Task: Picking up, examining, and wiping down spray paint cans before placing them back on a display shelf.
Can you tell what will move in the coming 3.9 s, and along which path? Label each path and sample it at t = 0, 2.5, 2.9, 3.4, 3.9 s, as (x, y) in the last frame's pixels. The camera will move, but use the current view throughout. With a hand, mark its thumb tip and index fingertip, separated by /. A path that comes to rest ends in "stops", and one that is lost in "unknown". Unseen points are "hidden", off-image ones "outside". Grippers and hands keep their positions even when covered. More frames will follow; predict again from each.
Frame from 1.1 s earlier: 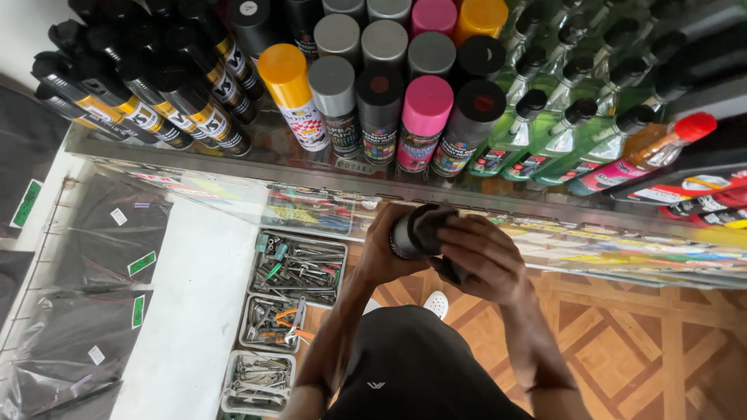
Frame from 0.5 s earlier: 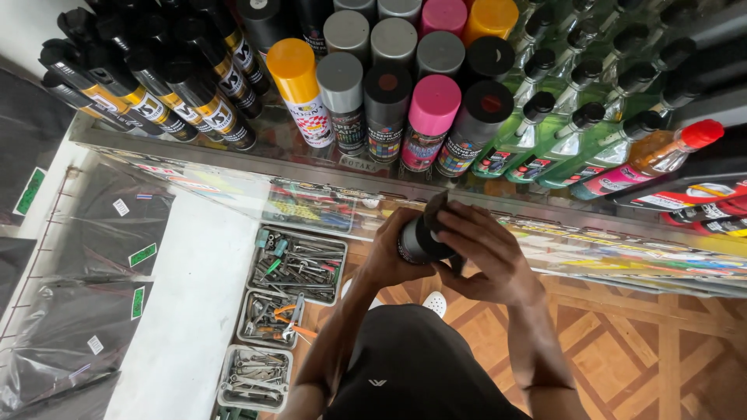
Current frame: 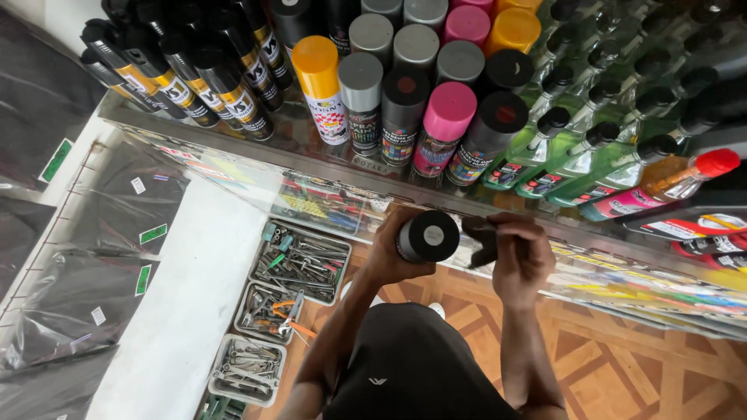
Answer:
black spray can with grey-dot cap: (425, 237) outside outside outside outside
left hand: (439, 262)/(426, 215) outside outside outside outside
right hand: (500, 226)/(491, 234) outside outside (365, 15)/outside (364, 4)/outside

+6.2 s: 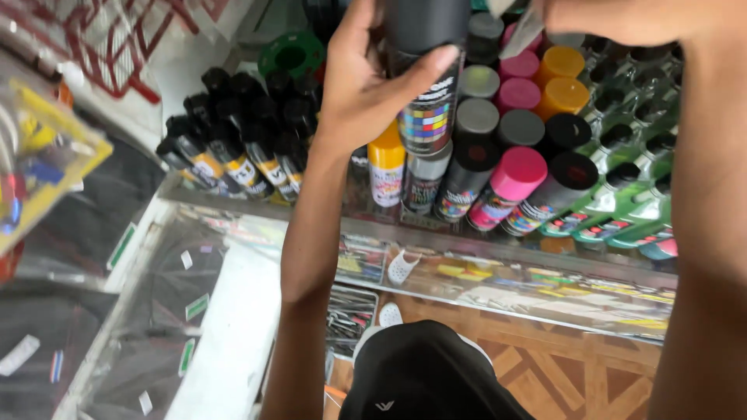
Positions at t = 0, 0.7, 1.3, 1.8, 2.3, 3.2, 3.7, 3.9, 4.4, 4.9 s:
black spray can with dark red-dot cap: (425, 72) (476, 311) (445, 356) (400, 381) (401, 369) (486, 359) (503, 359) (516, 340) (531, 348) (533, 353)
dark grey wiping cloth: (523, 31) hidden hidden hidden (431, 414) outside (555, 394) (554, 383) (553, 334) (551, 346)
left hand: (449, 67)/outside (476, 287)/(458, 258) (441, 327)/(433, 306) (389, 345)/(388, 311) (385, 333)/(394, 304) (458, 334)/(449, 303) (466, 341)/(460, 303) (488, 328)/(491, 295) (527, 357)/(505, 314) (508, 355)/(505, 319)
right hand: (560, 6)/(579, 29) (506, 366)/(514, 315) (447, 391)/(466, 325) (399, 414)/(416, 348) outside/(442, 392) outside/(544, 399) outside/(552, 371) (512, 406)/(558, 359) (523, 401)/(572, 331) (516, 403)/(564, 345)

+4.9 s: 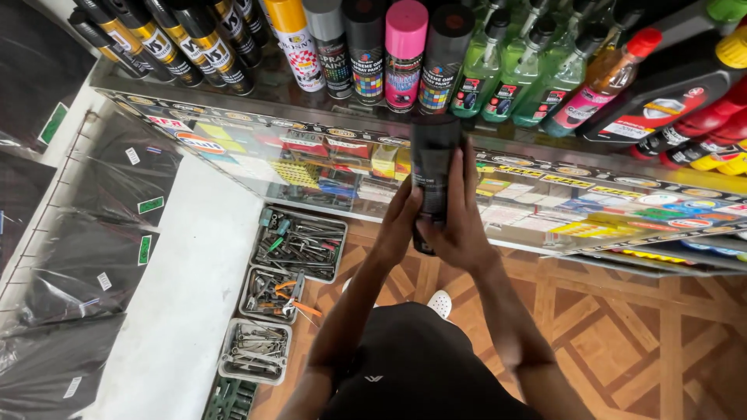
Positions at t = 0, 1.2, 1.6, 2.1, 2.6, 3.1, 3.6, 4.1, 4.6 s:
black spray can with dark red-dot cap: (433, 182) (420, 190) (406, 185) (396, 175) (398, 178) (399, 179) (409, 182) (422, 188) (418, 193)
dark grey wiping cloth: (441, 163) (423, 167) (416, 186) (408, 207) (401, 227) (403, 211) (400, 189) hidden hidden
left hand: (414, 188)/(420, 166) (399, 188)/(420, 187) (400, 190)/(402, 176) (377, 183)/(394, 177) (389, 184)/(401, 173) (390, 186)/(400, 172) (396, 185)/(412, 178) (403, 186)/(420, 184) (402, 187)/(420, 187)
right hand: (414, 222)/(448, 156) (404, 225)/(429, 156) (403, 250)/(418, 191) (398, 258)/(412, 200) (401, 277)/(408, 222) (396, 261)/(405, 203) (397, 242)/(411, 185) (407, 221)/(427, 163) (412, 224)/(433, 168)

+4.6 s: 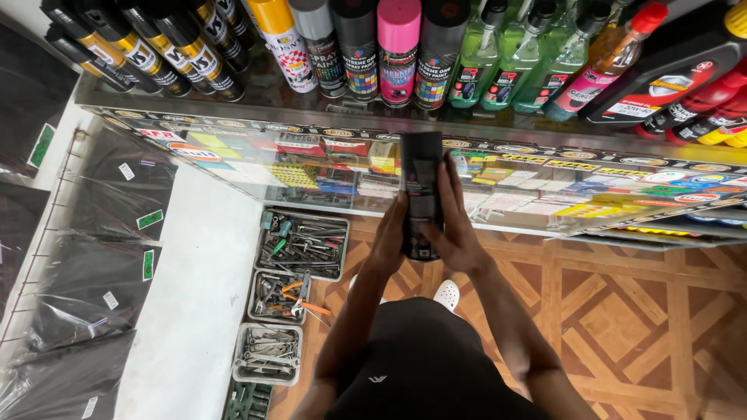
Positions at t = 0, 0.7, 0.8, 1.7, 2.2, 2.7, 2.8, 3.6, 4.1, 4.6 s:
black spray can with dark red-dot cap: (423, 195) (423, 194) (410, 188) (420, 191) (407, 184) (408, 189) (414, 191) (420, 199) (423, 202) (418, 199)
dark grey wiping cloth: hidden (423, 209) (405, 203) hidden hidden (421, 221) (427, 219) (431, 206) (434, 198) (432, 236)
left hand: (406, 189)/(424, 188) (397, 191)/(421, 197) (385, 188)/(412, 191) (397, 192)/(413, 184) (404, 193)/(411, 181) (391, 196)/(402, 183) (394, 195)/(408, 184) (397, 190)/(417, 200) (401, 194)/(422, 200) (398, 193)/(412, 194)
right hand: (419, 227)/(438, 170) (413, 236)/(429, 168) (406, 265)/(413, 203) (414, 247)/(435, 186) (416, 272)/(421, 217) (413, 275)/(420, 217) (418, 271)/(428, 213) (422, 243)/(429, 183) (424, 260)/(435, 202) (422, 295)/(426, 234)

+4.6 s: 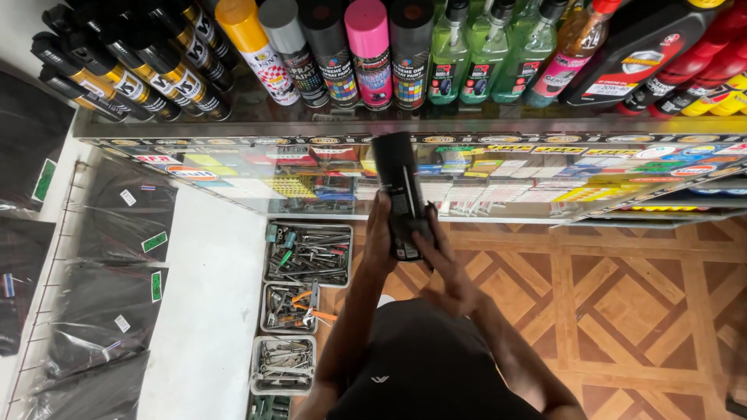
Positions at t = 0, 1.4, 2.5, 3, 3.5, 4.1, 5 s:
black spray can with dark red-dot cap: (402, 196) (428, 231) (430, 216) (427, 217) (429, 234) (415, 221) (396, 169)
dark grey wiping cloth: (418, 231) (411, 182) (465, 193) (443, 215) (417, 185) (418, 170) (461, 185)
left hand: (383, 192)/(398, 192) (445, 253)/(438, 226) (448, 243)/(413, 208) (444, 245)/(414, 208) (450, 270)/(429, 213) (429, 258)/(407, 214) (431, 191)/(395, 162)
right hand: (413, 290)/(412, 229) (476, 197)/(438, 178) (424, 273)/(431, 207) (438, 273)/(444, 217) (463, 223)/(434, 167) (431, 221)/(420, 175) (465, 175)/(463, 167)

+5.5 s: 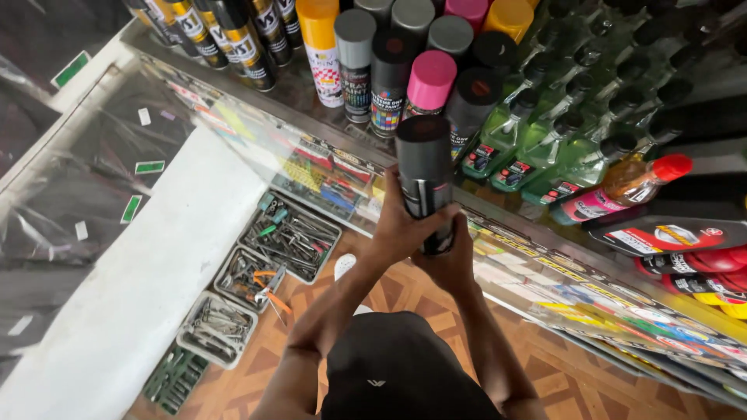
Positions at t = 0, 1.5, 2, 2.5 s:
black spray can with dark red-dot cap: (426, 182) hidden outside outside

